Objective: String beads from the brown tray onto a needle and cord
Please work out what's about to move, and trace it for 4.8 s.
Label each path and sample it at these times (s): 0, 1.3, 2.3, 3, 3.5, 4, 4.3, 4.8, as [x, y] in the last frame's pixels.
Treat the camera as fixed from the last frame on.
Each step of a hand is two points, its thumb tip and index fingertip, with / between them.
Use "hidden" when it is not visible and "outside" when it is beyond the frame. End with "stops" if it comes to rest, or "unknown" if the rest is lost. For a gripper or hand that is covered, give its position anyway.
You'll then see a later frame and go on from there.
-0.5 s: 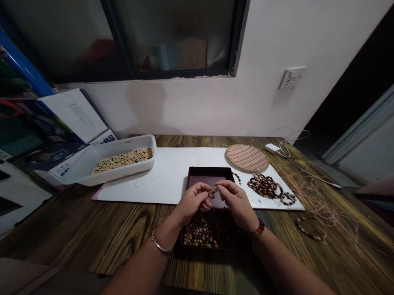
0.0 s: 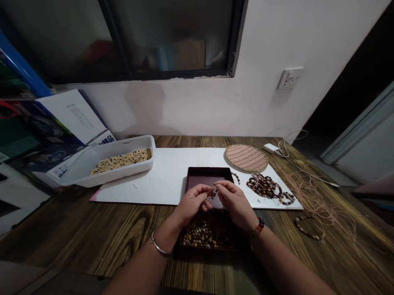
thin beading needle: [213, 188] [206, 185] [211, 191] [186, 171] [192, 174] [201, 181] [207, 190] [208, 190]
cord strung with dark beads: [213, 193] [208, 194] [213, 205] [216, 199] [210, 207] [220, 195] [218, 198] [214, 209]
left hand: [211, 194]/[214, 192] [204, 185]/[205, 187] [215, 198]/[214, 198] [190, 176]/[189, 176] [192, 177]/[192, 177] [201, 183]/[200, 185] [207, 187]/[206, 191] [211, 190]/[207, 194]
right hand: [217, 185]/[215, 187] [211, 192]/[209, 190] [211, 192]/[210, 196] [229, 178]/[227, 180] [214, 205]/[212, 208] [211, 209]/[211, 212] [221, 185]/[218, 186] [213, 193]/[208, 193]

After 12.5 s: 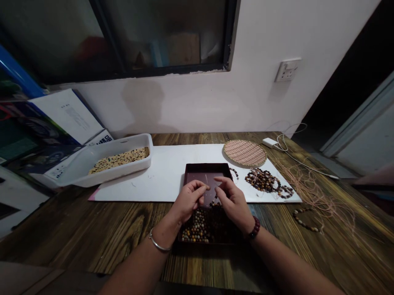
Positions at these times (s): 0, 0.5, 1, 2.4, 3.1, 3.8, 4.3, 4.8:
thin beading needle: [206, 179] [203, 180] [192, 173] [203, 181] [205, 183] [201, 177] [200, 178] [206, 181]
cord strung with dark beads: [215, 203] [217, 195] [208, 200] [209, 204] [207, 208] [209, 206] [208, 210] [205, 212]
left hand: [208, 186]/[207, 189] [200, 178]/[196, 184] [191, 172]/[188, 181] [206, 182]/[203, 187] [207, 185]/[205, 187] [200, 182]/[202, 185] [202, 180]/[202, 184] [208, 184]/[205, 186]
right hand: [216, 187]/[213, 181] [224, 183]/[221, 180] [216, 195]/[214, 197] [204, 184]/[202, 184] [209, 188]/[204, 186] [213, 187]/[206, 186] [213, 191]/[206, 190] [212, 190]/[207, 192]

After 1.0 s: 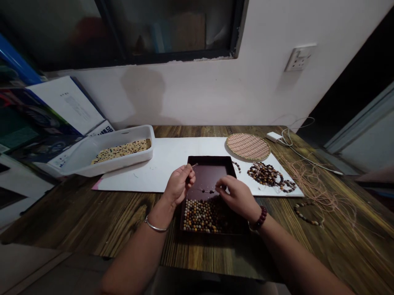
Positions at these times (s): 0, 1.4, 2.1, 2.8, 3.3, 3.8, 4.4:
thin beading needle: [195, 166] [205, 173] [207, 176] [203, 170] [203, 170] [209, 173] [201, 170]
cord strung with dark beads: [211, 192] [211, 196] [209, 199] [211, 198] [209, 202] stops
left hand: [194, 164]/[190, 173] [209, 174]/[206, 179] [209, 177]/[208, 180] [202, 174]/[205, 177] [204, 173]/[204, 176] [210, 177]/[207, 179] [202, 170]/[201, 175]
right hand: [218, 187]/[216, 189] [207, 176]/[204, 176] [212, 180]/[206, 178] [216, 180]/[208, 178] [216, 184]/[208, 183] stops

